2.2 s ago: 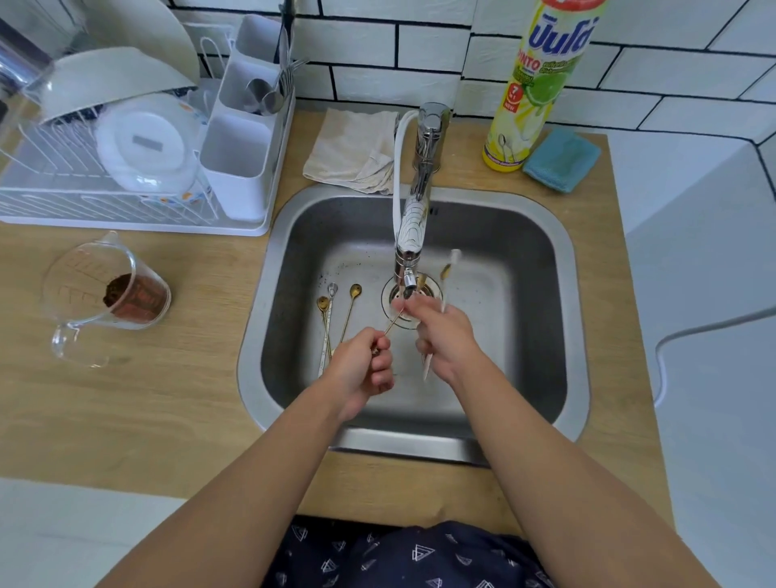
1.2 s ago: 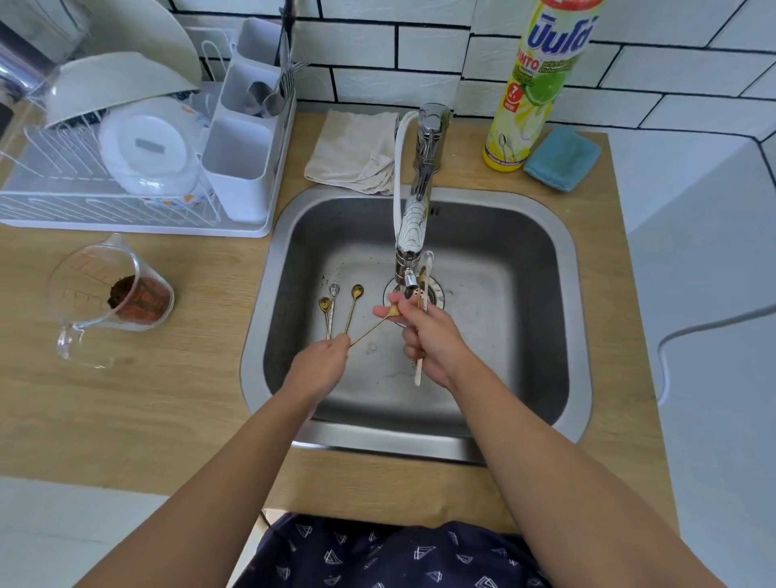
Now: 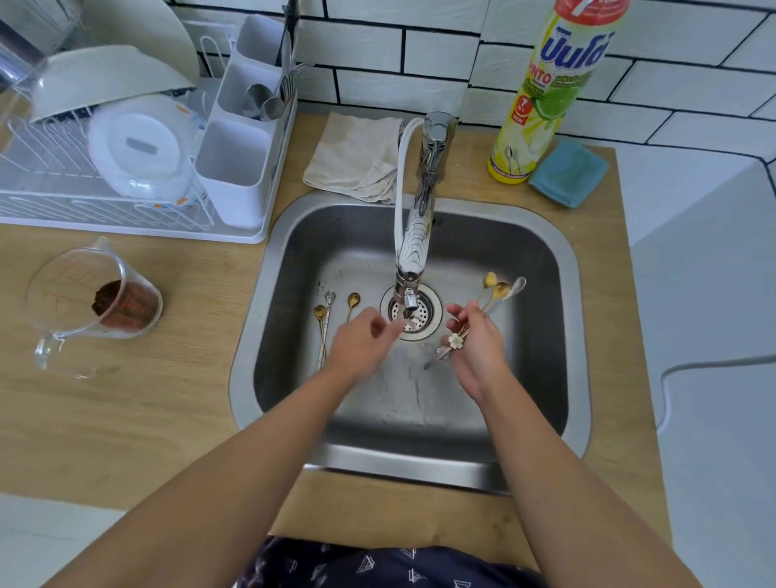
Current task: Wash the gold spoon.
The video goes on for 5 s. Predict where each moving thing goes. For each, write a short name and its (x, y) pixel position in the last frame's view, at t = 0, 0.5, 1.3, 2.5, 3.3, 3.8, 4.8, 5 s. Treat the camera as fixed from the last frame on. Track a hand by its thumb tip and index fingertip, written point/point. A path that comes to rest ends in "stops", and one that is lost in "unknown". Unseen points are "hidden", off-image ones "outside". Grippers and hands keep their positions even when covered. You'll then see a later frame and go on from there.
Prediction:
bunch of gold and silver spoons: (478, 319) (472, 327) (434, 340) (421, 332) (423, 334) (498, 319) (436, 333) (432, 338)
small gold spoon: (349, 318) (357, 330) (392, 374) (377, 360) (376, 373) (441, 317) (382, 362) (380, 366)
left hand: (405, 323)/(388, 331) (344, 338)/(347, 332) (382, 363)/(390, 367) (366, 345)/(370, 351) (376, 353)/(380, 365) (406, 303)/(421, 306) (378, 352)/(376, 360) (379, 348)/(362, 371)
right hand: (467, 304)/(458, 315) (455, 307)/(447, 301) (391, 333)/(403, 317) (403, 311)/(388, 315) (404, 311)/(391, 317) (484, 295)/(468, 295) (400, 314)/(398, 322) (398, 319)/(400, 323)

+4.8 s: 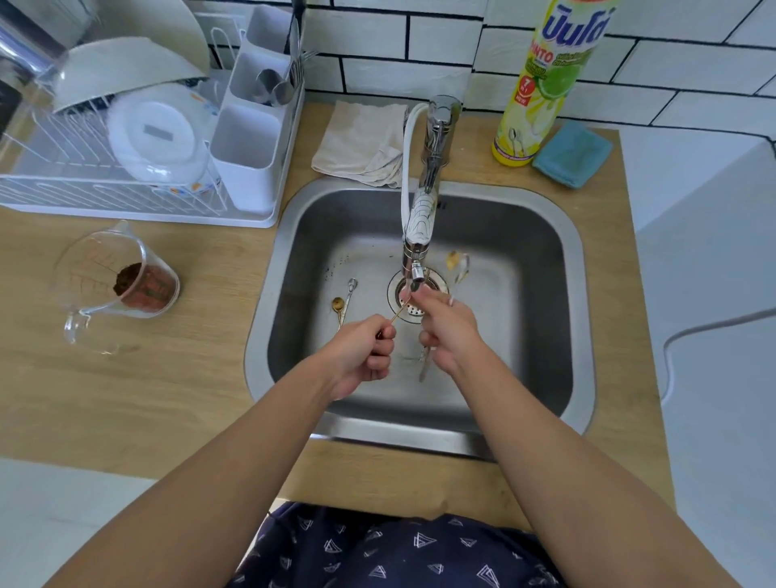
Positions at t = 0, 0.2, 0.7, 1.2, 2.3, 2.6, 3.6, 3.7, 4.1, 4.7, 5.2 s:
bunch of gold and silver spoons: (443, 312) (439, 317) (431, 315) (439, 311) (470, 307) (468, 312) (425, 315) (424, 314) (428, 314) stops
small gold spoon: (339, 320) (339, 320) (339, 320) (339, 320) (334, 326) (339, 325) (385, 327) (385, 326) (392, 326) (388, 330) (388, 335)
left hand: (386, 329)/(385, 336) (387, 325)/(372, 346) (373, 322)/(374, 350) (363, 331)/(376, 346) (328, 327)/(327, 324) (347, 321)/(337, 320) (387, 323)/(387, 330) (387, 323)/(385, 331) (396, 315)/(402, 318) (393, 313)/(408, 317) (394, 314)/(401, 334)
right hand: (407, 294)/(405, 301) (406, 299)/(407, 303) (400, 296)/(408, 287) (419, 288)/(416, 294) (461, 290)/(453, 296) (458, 297)/(452, 304) (393, 296)/(396, 306) (401, 290)/(394, 304) (413, 288)/(401, 301) (398, 291)/(394, 302) (403, 291)/(397, 300)

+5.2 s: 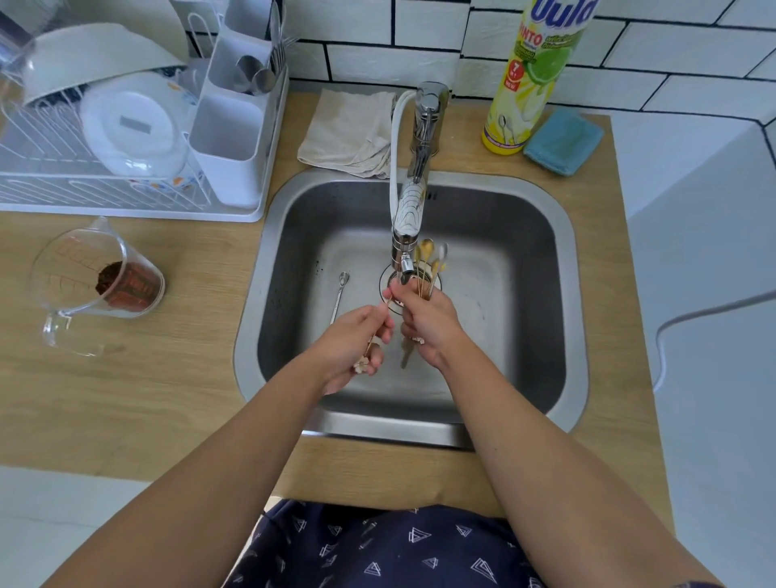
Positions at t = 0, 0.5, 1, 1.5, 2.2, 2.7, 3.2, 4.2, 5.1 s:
bunch of gold and silver spoons: (422, 301) (441, 297) (474, 288) (412, 315) (428, 299) (456, 284) (461, 284) (458, 309) (423, 302)
small gold spoon: (378, 330) (391, 309) (429, 278) (378, 318) (384, 310) (390, 300) (438, 285) hidden hidden
long silver spoon: (332, 319) (332, 319) (332, 319) (332, 319) (332, 319) (332, 319) (332, 319) hidden (364, 328)
left hand: (385, 307)/(393, 328) (389, 302)/(393, 322) (415, 279)/(423, 296) (382, 305)/(383, 322) (373, 307)/(372, 339) (367, 291)/(374, 316) (426, 285)/(412, 299) (372, 323)/(374, 332) (376, 315)/(374, 337)
right hand: (394, 284)/(388, 293) (425, 275)/(416, 286) (441, 269)/(443, 271) (380, 294)/(382, 296) (410, 268)/(406, 269) (433, 259)/(431, 269) (445, 255)/(426, 277) (447, 279)/(435, 289) (397, 285)/(391, 289)

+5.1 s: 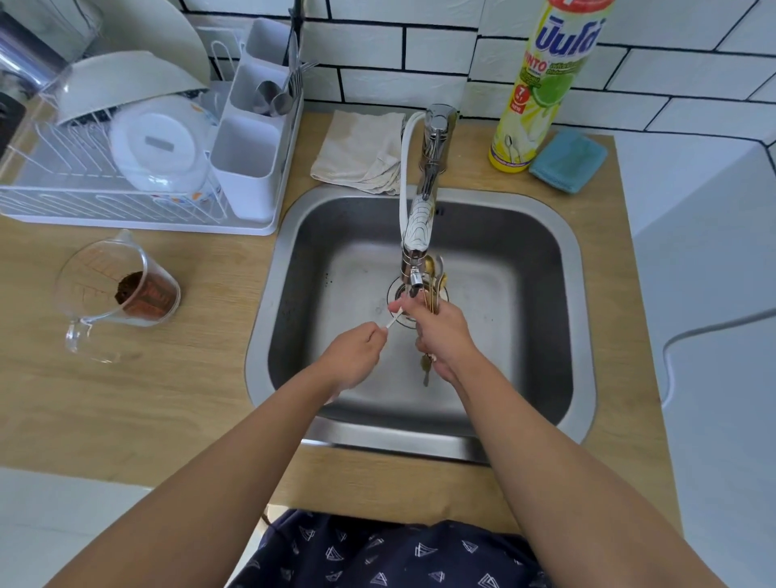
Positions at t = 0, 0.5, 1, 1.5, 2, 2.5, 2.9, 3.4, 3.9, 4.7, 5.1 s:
bunch of gold and silver spoons: (430, 315) (425, 319) (467, 302) (526, 286) (430, 313) (444, 307) (425, 316) (450, 302) (446, 314) (449, 307) (422, 316)
long silver spoon: (373, 339) (364, 355) (371, 341) (455, 278) (368, 330) (375, 336) (355, 326) (378, 333) (416, 299) hidden hidden
left hand: (384, 327)/(381, 349) (386, 321)/(377, 352) (401, 319)/(399, 346) (412, 290)/(423, 309) (378, 314)/(382, 334) (371, 333)/(363, 354) (351, 323)/(337, 345) (369, 334)/(383, 355) (412, 313)/(418, 321) (440, 321)/(427, 325) (421, 330)/(421, 349)
right hand: (404, 298)/(399, 302) (405, 300)/(398, 304) (450, 276)/(438, 290) (502, 266)/(496, 269) (397, 303)/(407, 298) (412, 289)/(421, 286) (407, 296)/(397, 301) (431, 276)/(425, 287) (435, 284)/(420, 299) (448, 286)/(422, 292) (419, 288)/(400, 300)

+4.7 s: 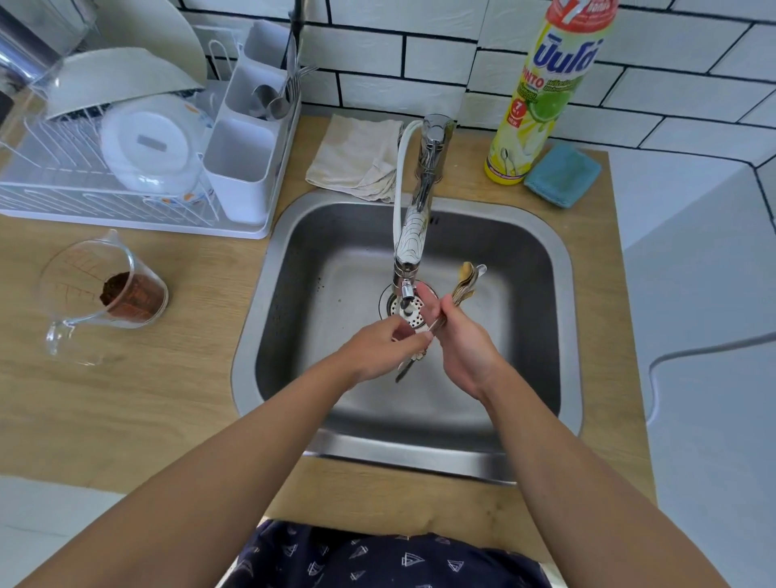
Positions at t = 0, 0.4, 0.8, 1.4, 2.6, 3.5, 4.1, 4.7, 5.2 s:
bunch of gold and silver spoons: (440, 318) (413, 326) (366, 335) (362, 340) (372, 350) (366, 343) (352, 318) (351, 326) (364, 328)
left hand: (431, 331)/(418, 335) (412, 340)/(412, 359) (368, 351)/(354, 368) (368, 345)/(360, 364) (373, 342)/(380, 354) (368, 336)/(368, 353) (316, 338)/(358, 293) (330, 336)/(340, 318) (377, 323)/(367, 348)
right hand: (440, 296)/(414, 302) (411, 298)/(391, 309) (391, 304)/(389, 292) (399, 318)/(389, 305) (388, 310)/(393, 310) (407, 292)/(386, 294) (401, 296)/(383, 294) (388, 305)/(382, 308) (401, 301)/(398, 309)

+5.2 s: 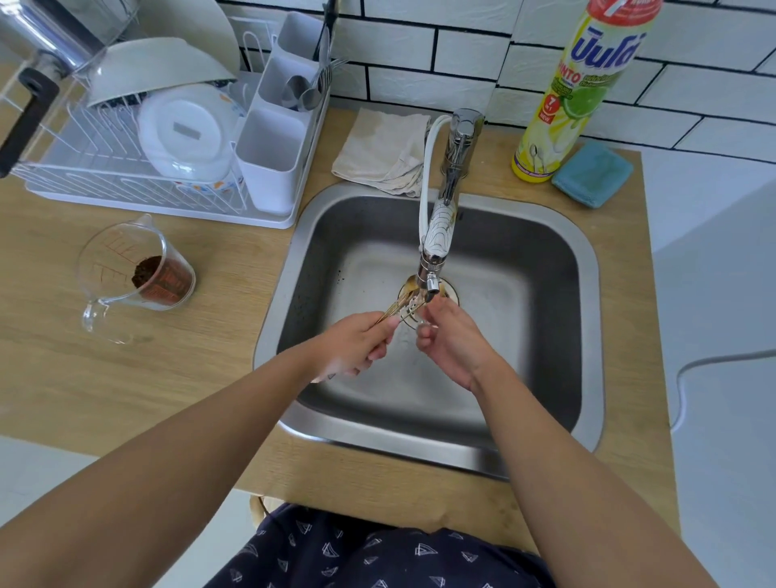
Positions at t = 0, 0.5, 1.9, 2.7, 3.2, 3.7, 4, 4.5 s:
bunch of gold and silver spoons: (384, 321) (464, 293) (358, 295) (338, 331) (338, 331) (354, 327) (360, 321) (357, 300)
left hand: (398, 316)/(387, 341) (416, 290)/(427, 313) (361, 309)/(354, 320) (338, 335)/(335, 354) (341, 339)/(340, 352) (353, 341)/(351, 343) (356, 316)/(351, 326) (356, 319)/(349, 317)
right hand: (423, 295)/(418, 304) (475, 274)/(460, 280) (453, 308)/(468, 316) unknown

